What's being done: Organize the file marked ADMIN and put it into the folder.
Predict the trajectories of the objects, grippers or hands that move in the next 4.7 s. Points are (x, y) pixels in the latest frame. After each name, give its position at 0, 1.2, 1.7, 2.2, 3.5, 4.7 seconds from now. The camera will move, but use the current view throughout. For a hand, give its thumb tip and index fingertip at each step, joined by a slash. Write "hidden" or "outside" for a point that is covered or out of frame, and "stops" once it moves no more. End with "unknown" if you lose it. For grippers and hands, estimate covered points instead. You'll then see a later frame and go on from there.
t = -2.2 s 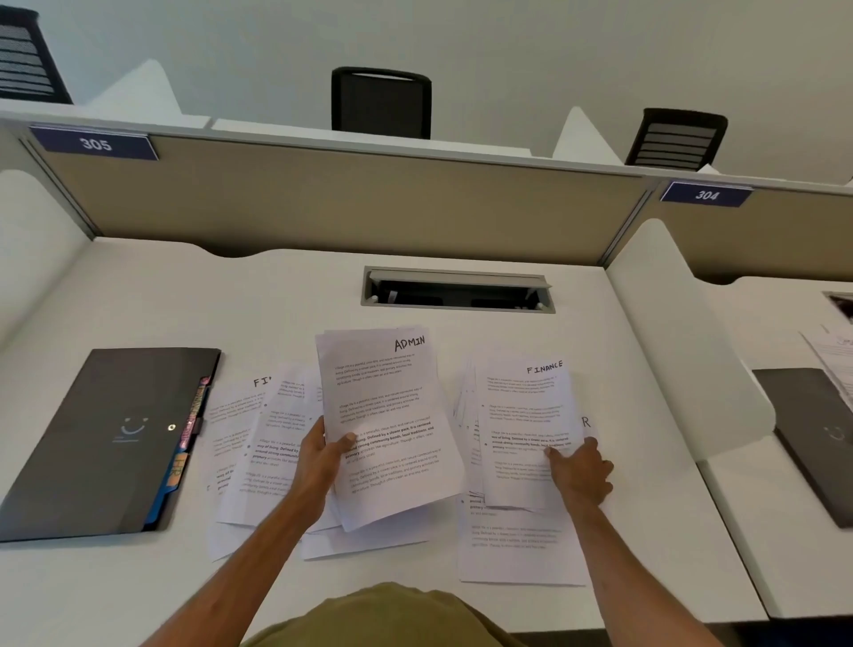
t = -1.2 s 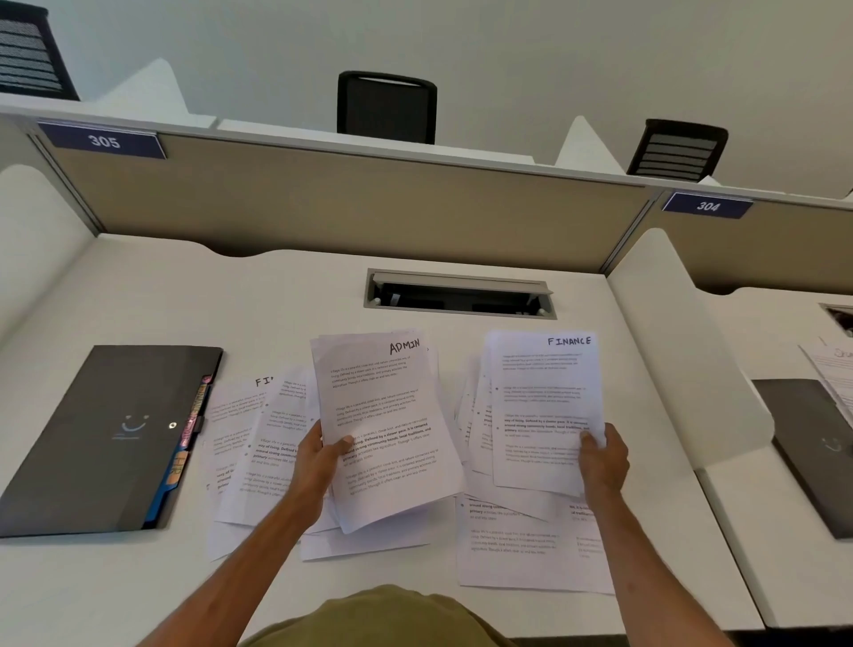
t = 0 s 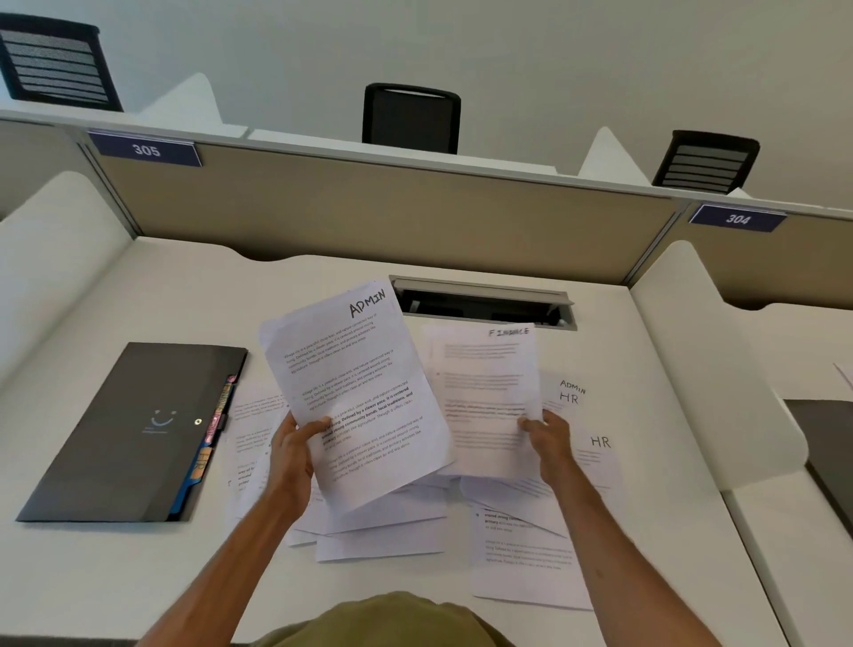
stack of ADMIN papers: (356, 394) (377, 418) (375, 418) (384, 421) (397, 432) (401, 438)
sheet marked FINANCE in black: (485, 399) (456, 419) (456, 419) (456, 419) hidden hidden
sheet marked HR: (533, 487) (531, 454) (546, 452) (536, 429) hidden hidden
single sheet marked ADMIN: (566, 386) (566, 386) (566, 386) hidden (532, 448) (417, 425)
left hand: (329, 428)/(323, 405) (345, 445)/(340, 421) (344, 442)/(338, 420) (350, 446)/(344, 422) (368, 444)/(356, 421) (358, 429)/(363, 422)
right hand: (519, 423)/(522, 414) (537, 465)/(587, 467) (592, 469)/(599, 463) (581, 456)/(579, 450) (565, 467)/(573, 470) (463, 434)/(464, 427)

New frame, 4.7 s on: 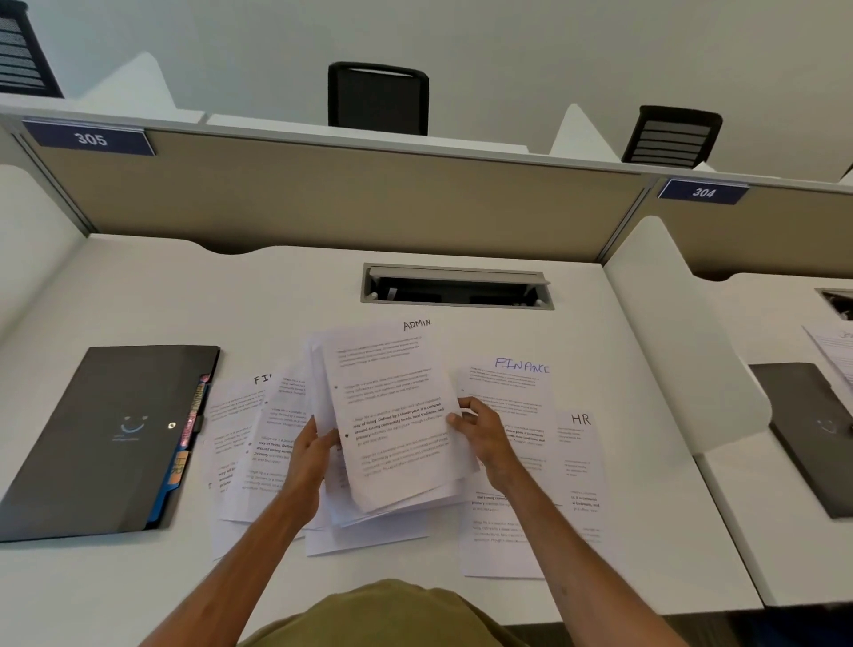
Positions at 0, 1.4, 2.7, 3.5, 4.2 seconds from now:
stack of ADMIN papers: (384, 427) (370, 421) (368, 427) (392, 392) (390, 385)
left hand: (340, 421)/(344, 413) (337, 440)/(329, 416) (334, 442)/(326, 418) (355, 396)/(352, 378) (351, 394)/(349, 367)
right hand: (446, 419)/(447, 411) (557, 442)/(561, 438) (565, 438)/(573, 423) (435, 379)/(437, 363) (421, 395)/(436, 365)

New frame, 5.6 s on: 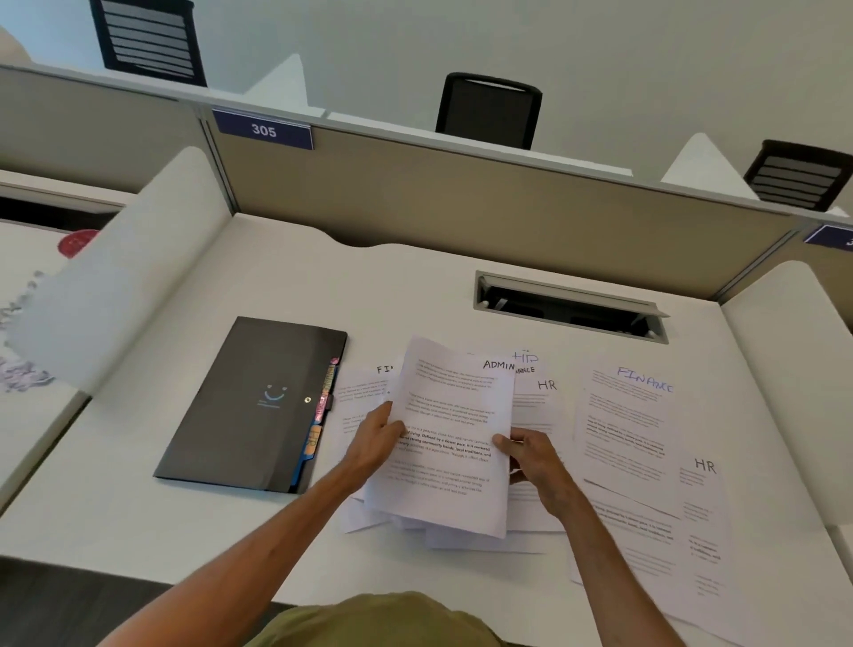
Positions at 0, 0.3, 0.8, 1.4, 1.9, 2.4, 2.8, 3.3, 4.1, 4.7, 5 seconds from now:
stack of ADMIN papers: (446, 436) (434, 427) (436, 435) (440, 438) (421, 436) (423, 440) (426, 438) (426, 433) (356, 424) (333, 411) (325, 416)
left hand: (401, 426)/(408, 415) (332, 415)/(327, 395) (311, 428)/(309, 396) (305, 418)/(292, 387) (284, 428)/(294, 377) (297, 425)/(276, 385) (291, 430)/(277, 389) (283, 433)/(285, 392) (273, 429)/(284, 394) stops
right hand: (494, 436)/(488, 438) (478, 436)/(475, 433) (486, 441)/(482, 437) (485, 442)/(482, 437) (466, 441)/(462, 438) (468, 443)/(464, 439) (471, 442)/(467, 439) (470, 438)/(467, 434) (403, 418)/(401, 421) (371, 409)/(369, 411) (362, 416)/(360, 418)

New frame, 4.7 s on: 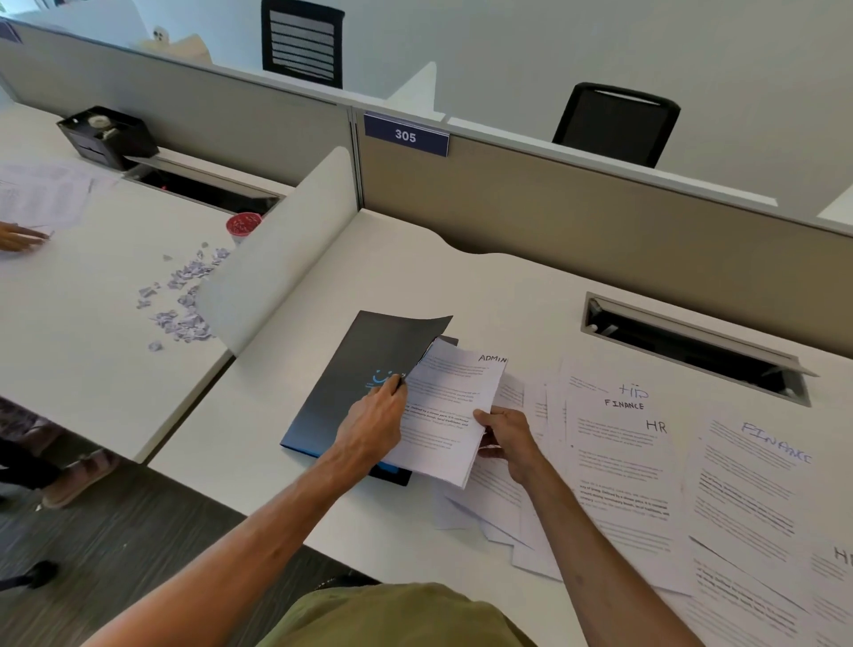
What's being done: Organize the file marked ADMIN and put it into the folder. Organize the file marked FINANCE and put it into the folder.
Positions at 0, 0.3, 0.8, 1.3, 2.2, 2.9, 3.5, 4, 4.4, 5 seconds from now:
stack of ADMIN papers: (440, 411) (432, 414) (428, 394) (431, 377) hidden hidden hidden hidden hidden hidden
dark gray tabbed folder: (360, 387) (359, 386) (378, 397) (377, 396) (358, 387) stops
left hand: (392, 415)/(404, 382) (389, 414)/(402, 385) (402, 421)/(410, 383) (412, 425)/(412, 383) (388, 439)/(409, 395) (469, 459)/(475, 428) (685, 589)/(693, 536) (727, 626)/(738, 550) stops
right hand: (475, 416)/(472, 417) (466, 422)/(462, 422) (428, 404)/(429, 411) (425, 407)/(427, 409) (489, 452)/(483, 455) (568, 475)/(561, 477) (782, 585)/(774, 569) (810, 597)/(822, 583) (791, 560)/(817, 560) (804, 547)/(822, 555)

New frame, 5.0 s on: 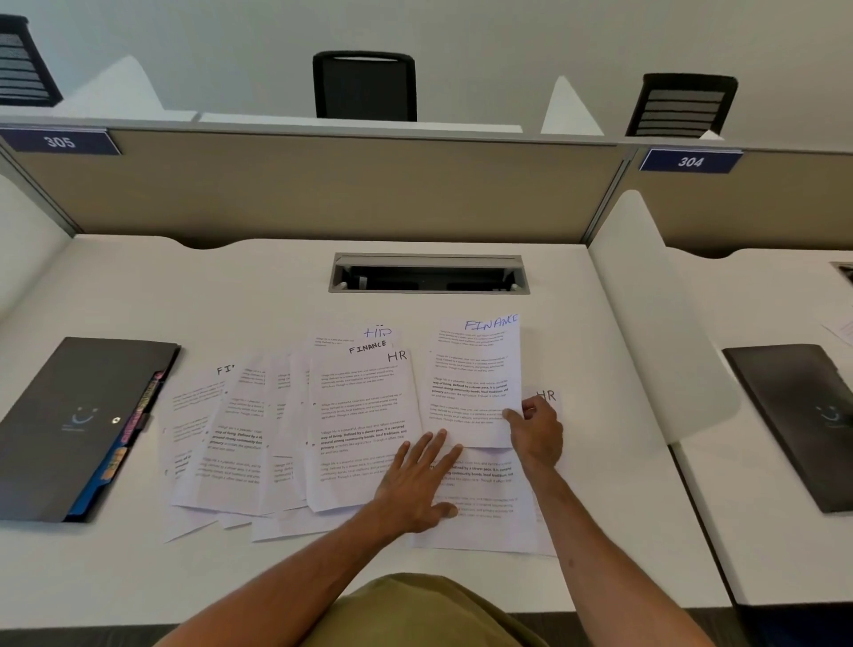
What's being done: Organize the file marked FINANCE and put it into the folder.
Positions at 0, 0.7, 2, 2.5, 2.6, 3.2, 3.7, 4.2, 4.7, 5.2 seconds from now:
sheet marked HR: (363, 427) (363, 427) (363, 427) (363, 427) (363, 427) (363, 427) (352, 428) (309, 427) (362, 428) (167, 434)
sheet marked FINANCE in blue: (475, 383) (470, 375) (382, 435) (378, 453) (381, 454) (313, 429) (272, 434) (275, 435) (281, 433) (289, 431)
left hand: (455, 507)/(455, 443) (450, 483)/(452, 439) (338, 440)/(345, 424) (340, 447)/(337, 437) (344, 448)/(336, 439) (263, 435)/(267, 419) (217, 448)/(225, 432) (220, 446)/(226, 431) (229, 442)/(236, 429) (237, 442)/(244, 429)
right hand: (506, 413)/(517, 413) (522, 403)/(519, 395) (512, 468)/(538, 445) (523, 432)/(546, 410) (521, 430)/(544, 408) (409, 416)/(423, 410) (384, 440)/(418, 414) (405, 428)/(411, 419) (507, 424)/(506, 418) (449, 409)/(444, 398)

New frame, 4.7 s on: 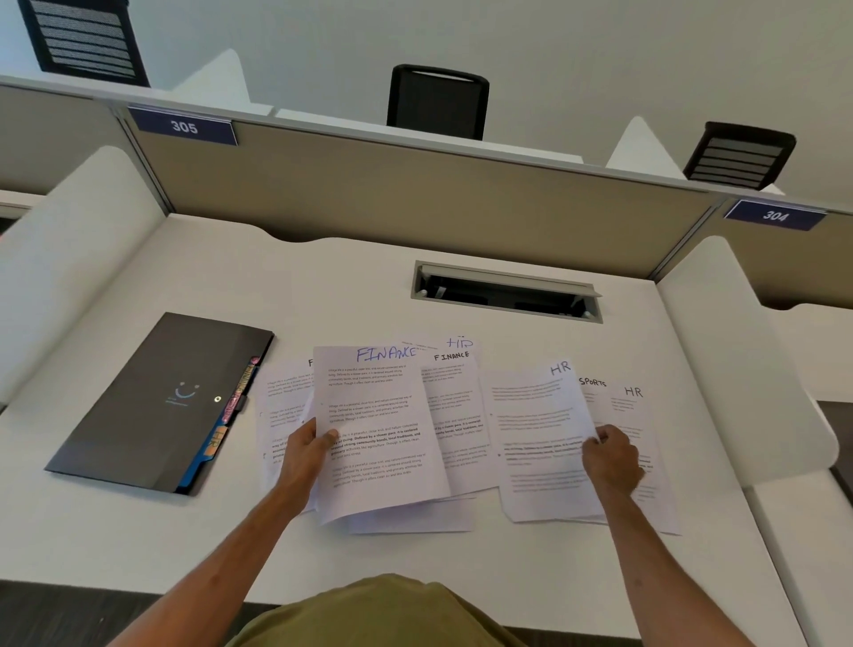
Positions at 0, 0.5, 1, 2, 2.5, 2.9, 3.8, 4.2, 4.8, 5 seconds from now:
sheet marked FINANCE in black: (453, 420) (453, 420) (455, 420) (452, 382) (395, 421) (372, 426) (357, 420) (370, 420) (360, 419) (362, 424)
sheet marked HR: (546, 442) (565, 430) stops
sheet marked FINANCE in blue: (377, 431) (385, 431) (374, 436) (368, 418) (331, 451) hidden hidden hidden hidden hidden
sheet marked SPORTS: hidden hidden hidden hidden (453, 403) (453, 403) (463, 413) (542, 425) stops
left hand: (335, 435)/(341, 423) (342, 435)/(348, 424) (329, 441)/(334, 426) (330, 423)/(335, 407) (344, 402)/(353, 398) (335, 440)/(325, 414) (320, 436)/(315, 411) (331, 436)/(329, 411) (318, 435)/(317, 411) (320, 440)/(319, 416)
right hand: (595, 449)/(593, 443) (540, 428)/(536, 416) (483, 429)/(491, 427) (491, 404)/(494, 403) (443, 414)/(444, 403) (467, 427)/(478, 412) (519, 414)/(516, 416) (588, 442)/(597, 428) (455, 423)/(487, 418) (445, 434)/(484, 424)

